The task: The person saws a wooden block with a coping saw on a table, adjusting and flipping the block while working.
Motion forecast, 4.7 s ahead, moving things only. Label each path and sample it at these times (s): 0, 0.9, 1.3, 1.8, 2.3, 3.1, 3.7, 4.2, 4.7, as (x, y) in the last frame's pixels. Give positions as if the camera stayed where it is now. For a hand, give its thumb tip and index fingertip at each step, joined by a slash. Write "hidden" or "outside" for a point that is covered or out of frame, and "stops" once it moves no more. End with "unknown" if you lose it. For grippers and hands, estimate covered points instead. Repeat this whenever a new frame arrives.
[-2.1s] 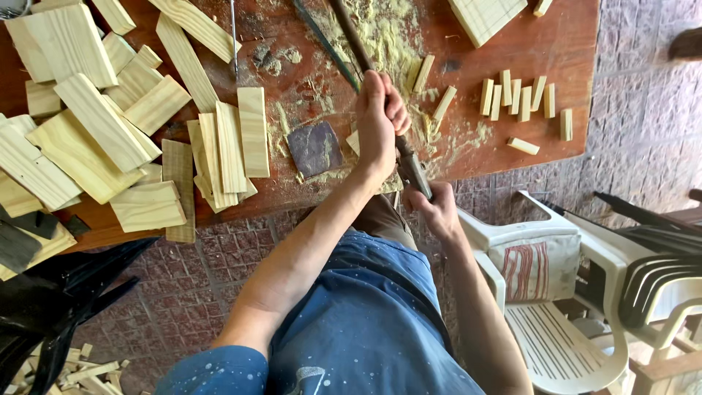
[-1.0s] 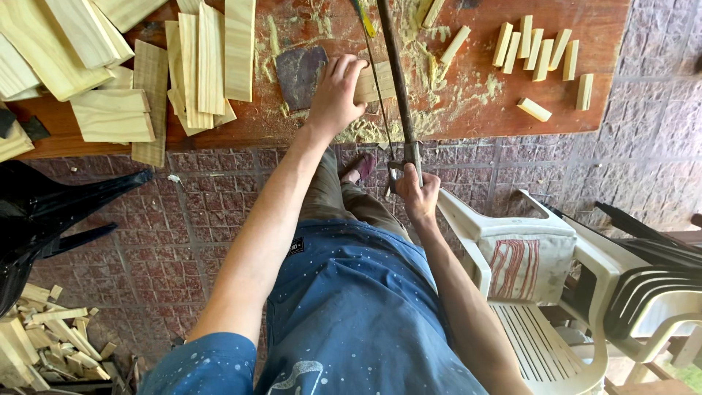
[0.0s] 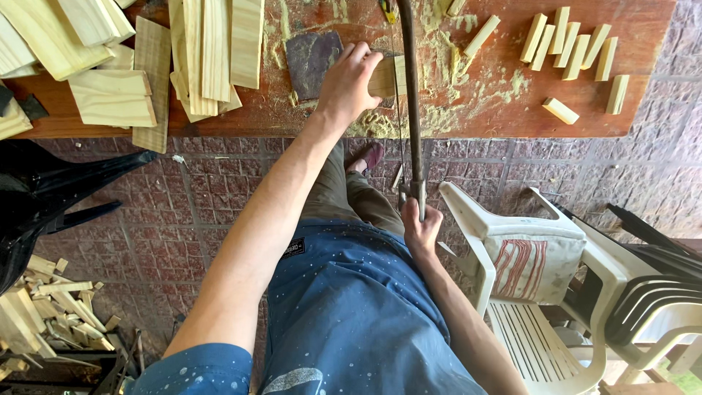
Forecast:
metal-framed hand saw: (414, 104) (450, 105) (448, 97) (437, 96) (429, 108) (429, 131) (435, 131) (442, 127) (455, 76)
small flat wooden block: (386, 77) (414, 73) (415, 73) (414, 75) (412, 80) (412, 80) (416, 79) stops
left hand: (381, 99)/(379, 55) (403, 92)/(408, 47) (407, 80)/(405, 43) (389, 23)/(387, 21) (390, 29)/(391, 18) (393, 32)/(385, 7) (401, 33)/(401, 13) unknown
right hand: (410, 198)/(406, 222) (436, 202)/(430, 229) (433, 197)/(423, 222) (425, 192)/(416, 218) (412, 208)/(403, 230) (420, 224)/(416, 247) (421, 222)/(416, 248) (431, 223)/(428, 248) (435, 167)/(425, 192)

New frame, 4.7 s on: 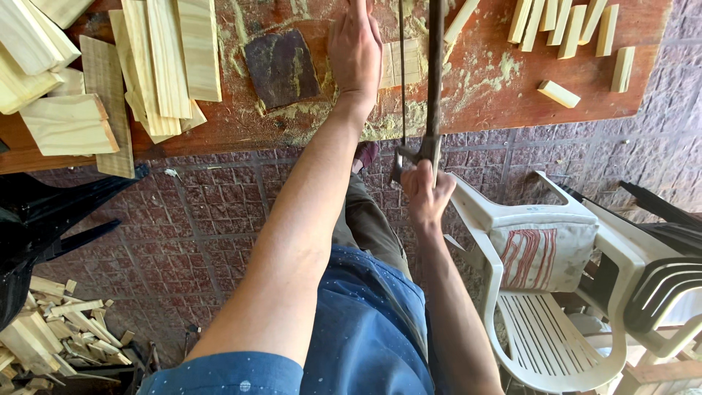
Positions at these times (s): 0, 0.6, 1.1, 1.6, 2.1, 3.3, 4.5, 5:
metal-framed hand saw: (435, 60) (431, 42) (419, 55) (429, 57) (424, 56) (422, 79) (418, 82) (420, 97)
left hand: (367, 12)/outside (368, 12)/(372, 4) (368, 14)/outside (367, 14)/outside (369, 12)/outside (369, 15)/outside (367, 14)/(368, 0) unknown
right hand: (422, 164)/(414, 192) (425, 143)/(419, 180) (401, 175)/(395, 188) (435, 159)/(412, 192) (430, 166)/(411, 195) (430, 191)/(410, 218) (430, 191)/(409, 219) (432, 212)/(414, 236)

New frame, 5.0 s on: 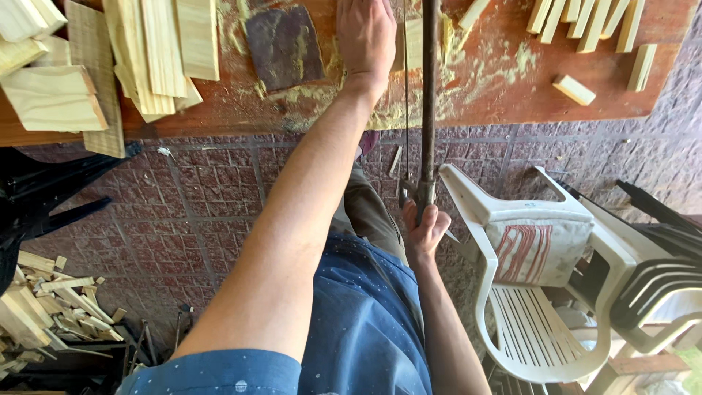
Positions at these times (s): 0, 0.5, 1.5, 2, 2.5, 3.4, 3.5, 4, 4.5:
metal-framed hand saw: (429, 88) (470, 92) (435, 33) (433, 39) (429, 119) (440, 26) (438, 27) (433, 40) (429, 128)
right hand: (434, 208)/(414, 231) (459, 209)/(434, 231) (440, 156)/(417, 186) (432, 162)/(412, 192) (430, 233)/(406, 258) (444, 146)/(422, 179) (444, 145)/(421, 179) (431, 151)/(408, 186) (421, 238)/(413, 266)

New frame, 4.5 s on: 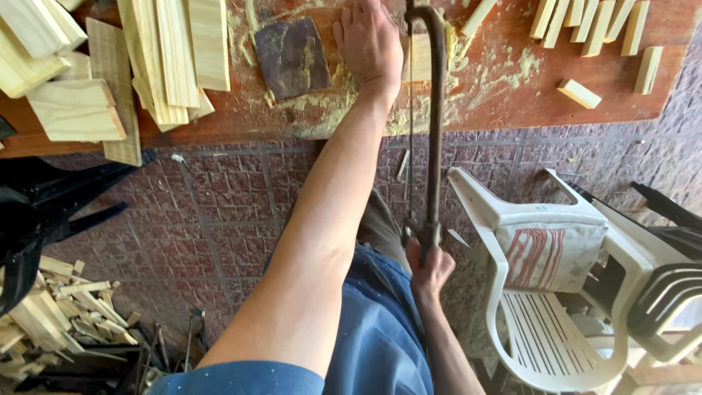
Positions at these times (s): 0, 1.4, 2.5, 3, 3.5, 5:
metal-framed hand saw: (435, 134) (441, 51) (434, 104) (436, 124) (443, 135) (440, 77)
left hand: (374, 7)/(374, 4) outside (381, 3)/outside unknown
right hand: (429, 243)/(421, 271) (436, 169)/(414, 196) (442, 220)/(421, 245) (442, 239)/(421, 261) (456, 255)/(435, 278) (436, 198)/(415, 222)

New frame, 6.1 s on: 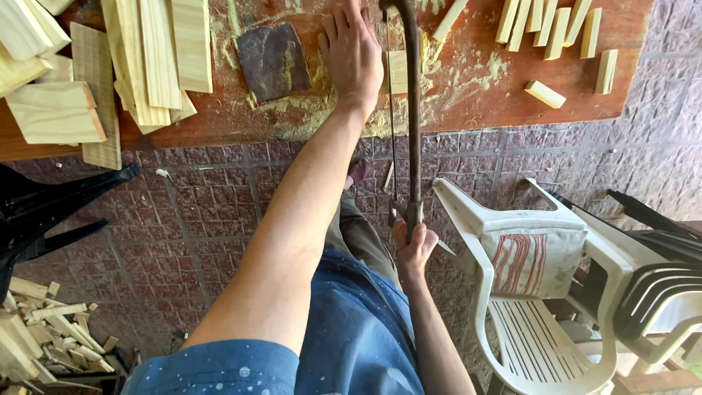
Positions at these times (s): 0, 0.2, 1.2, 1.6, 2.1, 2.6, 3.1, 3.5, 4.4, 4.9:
metal-framed hand saw: (415, 115) (415, 133) (473, 93) (418, 57) (415, 54) (415, 97) (449, 102) (415, 57) (410, 145) (424, 35)
left hand: (363, 17)/outside (362, 13)/outside (360, 16)/outside (366, 14)/(363, 3) (367, 18)/outside (362, 17)/(352, 4) (358, 17)/(352, 5) (360, 18)/outside (352, 16)/(351, 13) (359, 2)/outside
right hand: (420, 229)/(403, 253) (420, 241)/(400, 262) (462, 197)/(437, 216) (429, 145)/(409, 180) (419, 152)/(400, 181) (415, 205)/(396, 230) (429, 213)/(412, 219) (419, 155)/(399, 188) (416, 257)/(397, 279) (432, 157)/(414, 192)

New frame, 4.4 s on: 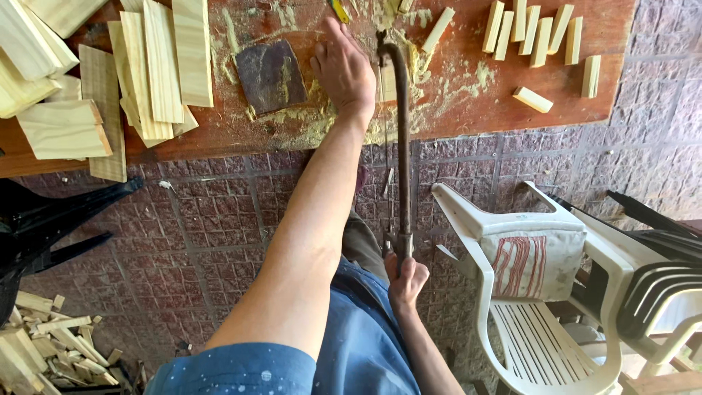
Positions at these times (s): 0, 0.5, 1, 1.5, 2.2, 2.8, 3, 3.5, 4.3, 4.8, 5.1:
metal-framed hand saw: (404, 151) (413, 47) (398, 51) (405, 108) (420, 45) (406, 46) (409, 99) (453, 86) (409, 54) (406, 75) (408, 77)
small flat wooden block: (383, 84) (387, 74) (383, 69) (386, 73) (387, 72) (386, 67) (387, 68) (388, 66) (378, 65) stops
left hand: (345, 29)/(343, 26) (350, 17)/(349, 13) (352, 15)/(350, 10) (347, 13)/(349, 14) (350, 12)/(351, 12) (346, 12)/(344, 11) (346, 14)/(348, 16) (346, 6)/(350, 17) (373, 91)/(367, 49) stops
right hand: (412, 260)/(395, 282) (424, 162)/(408, 196) (411, 163)/(398, 195) (408, 219)/(391, 246) (423, 161)/(400, 190) (396, 168)/(396, 188) (416, 210)/(396, 239) (445, 204)/(426, 214) (427, 164)/(404, 197) (423, 186)/(402, 216) (424, 188)/(403, 218)

